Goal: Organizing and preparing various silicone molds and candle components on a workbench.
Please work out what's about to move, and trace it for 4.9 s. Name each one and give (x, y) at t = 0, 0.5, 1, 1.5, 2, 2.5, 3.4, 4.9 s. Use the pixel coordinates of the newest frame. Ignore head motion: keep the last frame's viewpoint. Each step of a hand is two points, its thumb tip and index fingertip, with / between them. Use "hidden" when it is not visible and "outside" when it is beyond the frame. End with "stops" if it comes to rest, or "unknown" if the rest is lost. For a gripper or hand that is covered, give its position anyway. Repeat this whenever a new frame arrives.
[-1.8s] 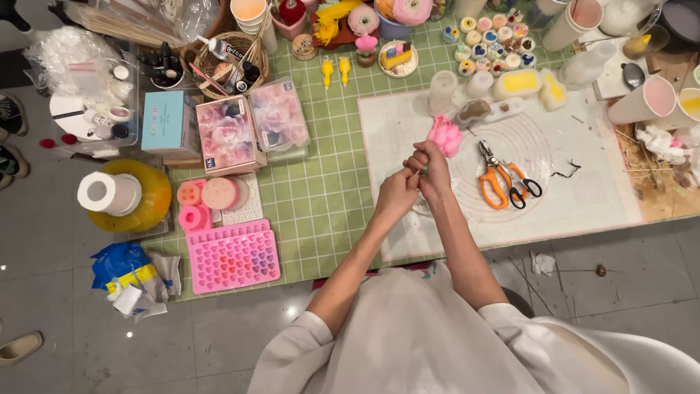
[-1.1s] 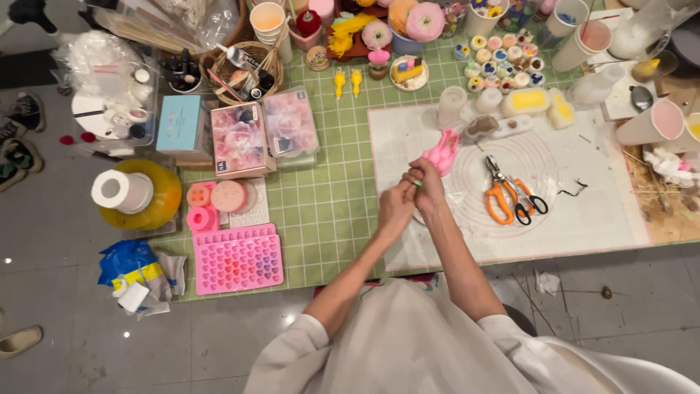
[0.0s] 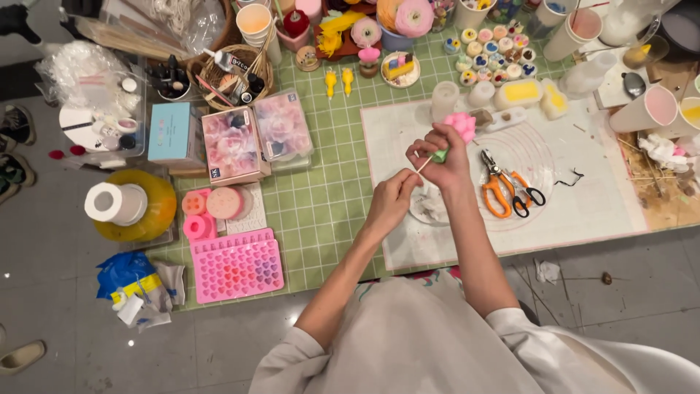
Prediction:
pink tulip bouquet candle on a stick: (456, 130) (397, 137) (369, 141) (360, 140) (359, 144) (348, 149) (350, 134) (367, 153)
left hand: (416, 177)/(418, 182) (385, 159)/(392, 139) (382, 140)/(381, 140) (381, 142)/(370, 137) (378, 142)/(374, 143) (367, 148)/(362, 148) (371, 137)/(368, 134) (394, 161)/(393, 173)
right hand: (437, 124)/(449, 142) (388, 177)/(388, 168) (383, 183)/(382, 185) (388, 173)/(388, 194) (384, 173)/(393, 195) (379, 183)/(381, 203) (405, 183)/(396, 183) (391, 191)/(388, 201)

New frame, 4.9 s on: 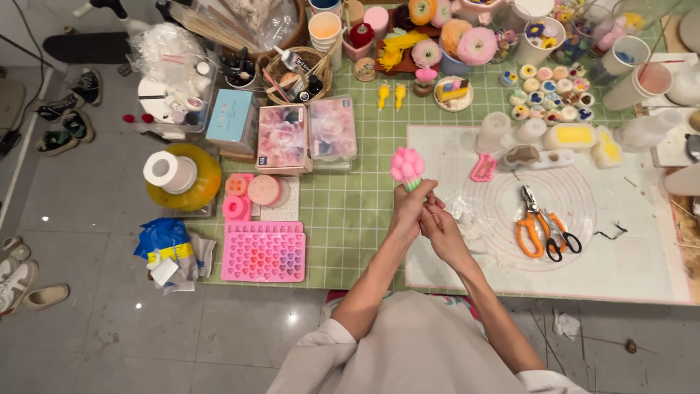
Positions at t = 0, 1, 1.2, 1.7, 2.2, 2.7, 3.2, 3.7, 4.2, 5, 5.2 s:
pink tulip bouquet candle on a stick: (408, 169) (428, 174) (429, 174) (419, 178) (411, 192) (406, 184) (412, 179) (455, 138) (453, 147) stops
left hand: (433, 182)/(430, 193) (443, 191)/(441, 208) (444, 194)/(435, 209) (440, 190)/(433, 193) (417, 205)/(413, 197) (410, 198)/(407, 194) (413, 191)/(411, 187) (433, 197)/(431, 193) (434, 185)/(439, 199) (429, 188)/(432, 201) (428, 187)/(431, 194)
right hand: (423, 210)/(418, 219) (436, 216)/(433, 228) (434, 218)/(431, 228) (424, 217)/(417, 226) (395, 222)/(420, 173) (385, 199)/(398, 176) (394, 194)/(403, 178) (448, 157)/(443, 162) (432, 156)/(443, 170) (432, 157)/(437, 166) (432, 157)/(435, 166)

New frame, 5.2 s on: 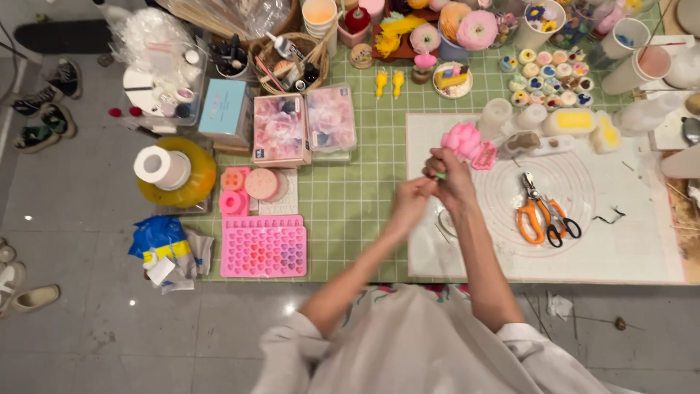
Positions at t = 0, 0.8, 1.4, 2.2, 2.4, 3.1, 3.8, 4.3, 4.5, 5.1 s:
pink tulip bouquet candle on a stick: (460, 143) (458, 146) (452, 148) (453, 159) (451, 155) (383, 107) (344, 82) stops
orange-handled shears: (535, 212) (535, 212) (535, 212) (535, 212) (535, 212) (535, 212) (535, 212) (515, 210) (515, 216) (420, 178)
small black-handled scissors: (559, 225) (559, 225) (559, 225) (559, 225) (559, 225) (559, 225) (529, 217) (527, 214) (528, 219) (427, 178)
left hand: (433, 182)/(436, 189) (428, 186)/(428, 202) (426, 191)/(428, 205) (425, 185)/(425, 198) (427, 187)/(428, 201) (382, 135)/(388, 141) (360, 143)/(347, 124) (391, 210)/(386, 199) (384, 219)/(381, 211) (337, 230)/(337, 225)
right hand: (437, 152)/(440, 161) (431, 156)/(436, 166) (427, 157)/(428, 165) (432, 158)/(439, 174) (423, 160)/(435, 173) (472, 212)/(463, 206) (520, 228)/(540, 211) (507, 230)/(537, 206) (511, 233)/(535, 211) (415, 194)/(416, 176)

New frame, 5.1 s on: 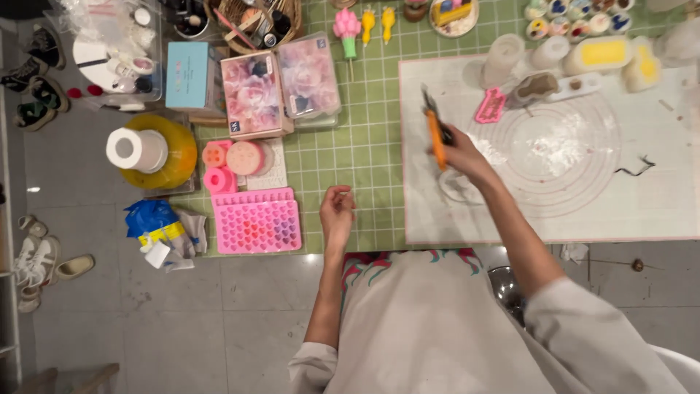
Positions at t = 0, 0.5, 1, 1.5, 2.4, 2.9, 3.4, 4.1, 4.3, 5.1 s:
orange-handled shears: (435, 131) (381, 84) (379, 71) stops
small black-handled scissors: (444, 131) (391, 81) (398, 107) (410, 100) stops
crumpled white tissue: (465, 186) (465, 186) (465, 186) (508, 178) (538, 182) stops
white oval silicone mold: (452, 186) (452, 186) (452, 186) (452, 186) (441, 142) (497, 157) (489, 160) (434, 151) (450, 150) (468, 158)
left hand: (349, 194)/(349, 189) (321, 216)/(324, 214) (326, 204)/(329, 203) (398, 176)/(399, 170) (447, 139)/(441, 131) (487, 187)/(503, 146) (439, 147)/(440, 136) (416, 142)/(432, 146) (444, 132)/(447, 135) (460, 163)/(460, 156)
right hand: (430, 149)/(432, 127) (388, 98)/(405, 74) (408, 96)/(409, 83) (505, 183)/(513, 170) (495, 150)/(499, 131) (508, 154)/(492, 150) (497, 167)/(493, 175) (487, 151)/(497, 133) (472, 152)/(464, 149) (488, 164)/(475, 161)

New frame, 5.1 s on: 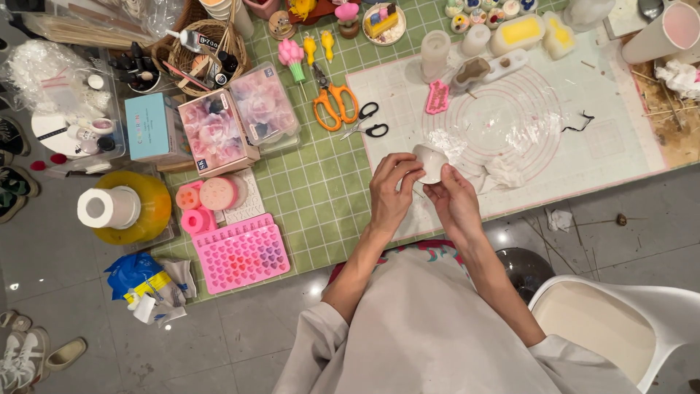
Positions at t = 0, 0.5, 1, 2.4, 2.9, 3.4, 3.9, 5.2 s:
white oval silicone mold: (430, 164) (437, 157) (459, 202) (540, 281) (553, 296) (537, 294) (522, 279) (522, 265)
left hand: (421, 170)/(419, 164) (408, 166)/(409, 160) (465, 205)/(459, 183) (554, 268)/(548, 279) (584, 317)/(581, 289) (511, 261)/(513, 262) (478, 260)/(481, 259) (528, 298)/(516, 280)
right hand: (449, 167)/(438, 166) (461, 165)/(451, 163) (485, 188)/(472, 186) (576, 296)/(563, 288) (586, 302)/(570, 295) (569, 303)/(548, 295) (554, 294)/(545, 270) (551, 278)/(541, 271)

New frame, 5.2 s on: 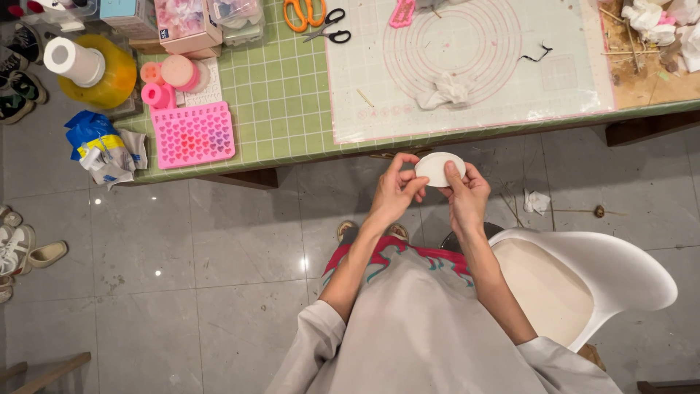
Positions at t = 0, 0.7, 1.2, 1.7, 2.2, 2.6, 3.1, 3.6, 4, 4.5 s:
white oval silicone mold: (440, 169) (431, 171) (426, 174) (423, 177) (418, 183) (413, 178) (391, 161) (387, 161) (393, 147) (436, 151)
left hand: (427, 179)/(420, 164) (409, 158)/(410, 172) (415, 159)/(410, 161) (375, 148)/(382, 168) (410, 159)/(409, 158) (396, 162)/(400, 155) (375, 150)/(380, 152) (379, 150)/(373, 155) (379, 143)/(379, 146) (443, 186)/(440, 177)
right hand: (451, 163)/(447, 161) (436, 177)/(441, 175) (431, 179)/(438, 178) (431, 179)/(438, 176) (420, 182)/(421, 168) (421, 175)/(421, 162) (472, 164)/(464, 154) (438, 173)/(459, 146) (427, 185)/(425, 201) (462, 153)/(436, 146)

